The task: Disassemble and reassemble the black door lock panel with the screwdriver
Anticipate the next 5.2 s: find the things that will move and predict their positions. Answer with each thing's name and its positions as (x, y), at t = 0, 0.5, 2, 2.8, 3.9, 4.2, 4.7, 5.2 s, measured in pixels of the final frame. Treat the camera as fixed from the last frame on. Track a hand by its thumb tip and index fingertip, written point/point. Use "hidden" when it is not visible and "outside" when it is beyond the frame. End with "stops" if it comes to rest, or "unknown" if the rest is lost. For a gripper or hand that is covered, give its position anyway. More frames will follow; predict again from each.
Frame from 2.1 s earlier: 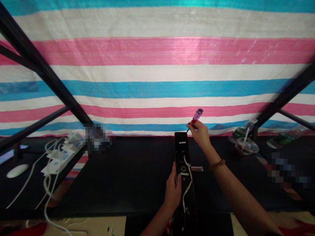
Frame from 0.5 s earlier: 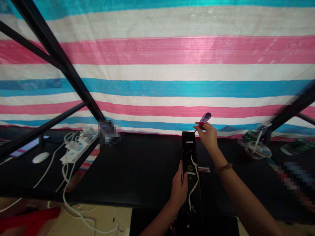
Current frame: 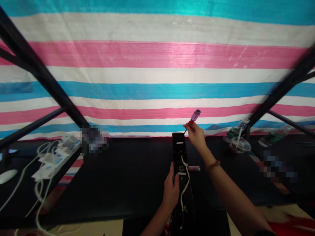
purple-handled screwdriver: (192, 121) (197, 121) (197, 124) (197, 125) (201, 153) (207, 156) (214, 161) (213, 161)
left hand: (178, 174)/(174, 162) (178, 173)/(174, 162) (178, 173)/(174, 162) (178, 173)/(174, 162) (174, 168)/(174, 169) (165, 166)/(168, 165) (143, 164)/(145, 163) (136, 167)/(137, 165)
right hand: (188, 127)/(187, 126) (190, 126)/(189, 126) (191, 129)/(189, 128) (191, 130)/(189, 129) (195, 156)/(195, 155) (199, 158)/(199, 157) (213, 163)/(214, 165) (213, 163)/(214, 161)

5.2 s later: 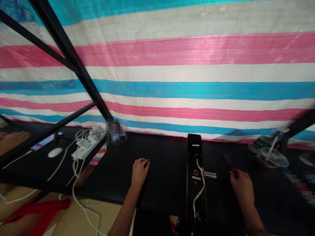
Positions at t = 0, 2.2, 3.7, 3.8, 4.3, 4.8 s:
purple-handled screwdriver: (232, 170) (239, 177) stops
black door lock body: (196, 178) (181, 174) (189, 176) stops
black lock cover plate: (196, 174) hidden (223, 180) stops
small metal plate with hole: hidden (180, 172) (170, 176) (173, 178) (172, 177) (170, 175)
white connector cable: (204, 186) (204, 186) (197, 161) (200, 170) (203, 174) (204, 180)
left hand: (149, 162)/(151, 160) (178, 176)/(177, 164) (170, 173)/(172, 169) (170, 175)/(173, 171) (179, 172)/(181, 165) (188, 177)/(189, 168)

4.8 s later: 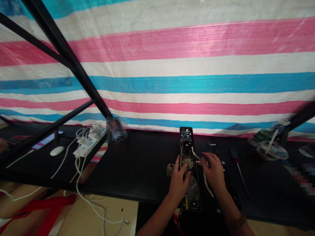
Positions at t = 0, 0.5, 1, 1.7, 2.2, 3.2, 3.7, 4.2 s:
white connector cable: (204, 174) (201, 181) stops
left hand: (188, 171)/(189, 162) (183, 170)/(185, 162) (184, 170)/(185, 161) (184, 170)/(185, 161) (184, 170)/(185, 161) (183, 170)/(180, 157) stops
right hand: (201, 159)/(201, 154) (186, 146)/(183, 142) (184, 147)/(180, 146) (185, 154)/(182, 153) (184, 153)/(182, 154) (192, 130)/(191, 132) (189, 136)/(187, 140) (184, 141)/(183, 142)

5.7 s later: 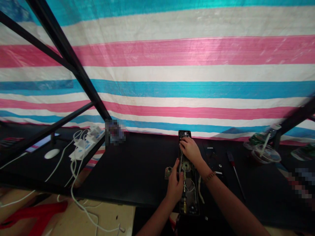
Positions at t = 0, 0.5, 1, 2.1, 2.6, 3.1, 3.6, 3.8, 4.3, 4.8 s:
white connector cable: (199, 180) (199, 180) (199, 180) (199, 180) (199, 180) (200, 180) (205, 187) (191, 150) (190, 147) (194, 141)
left hand: (182, 171)/(179, 160) (182, 172)/(179, 160) (182, 172)/(179, 160) (183, 172)/(179, 160) (182, 172)/(179, 160) (179, 172)/(180, 170) (178, 171)/(178, 168) (179, 171)/(178, 166) (180, 172)/(180, 167) (181, 172)/(181, 167)
right hand: (181, 144)/(179, 145) (182, 143)/(180, 145) (182, 143)/(180, 144) (181, 143)/(180, 144) (176, 143)/(173, 142) (190, 148)/(189, 142) (194, 156)/(190, 147) (192, 149)/(190, 144) (190, 145)/(188, 145) (195, 140)/(193, 141)

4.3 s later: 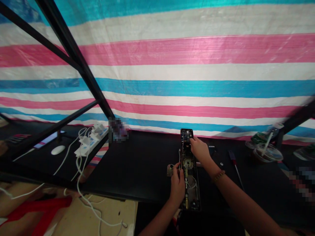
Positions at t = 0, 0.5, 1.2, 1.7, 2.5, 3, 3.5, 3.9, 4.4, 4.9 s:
white connector cable: (192, 144) (197, 139) (213, 171) stops
left hand: (181, 169)/(182, 164) (183, 169)/(182, 164) (185, 176)/(183, 163) stops
right hand: (192, 143)/(190, 143) (197, 138)/(195, 139) (202, 147)/(202, 144) (190, 164)/(193, 156) (190, 167)/(191, 162) (192, 168)/(191, 163) (192, 169)/(191, 163) (191, 170)/(192, 163) stops

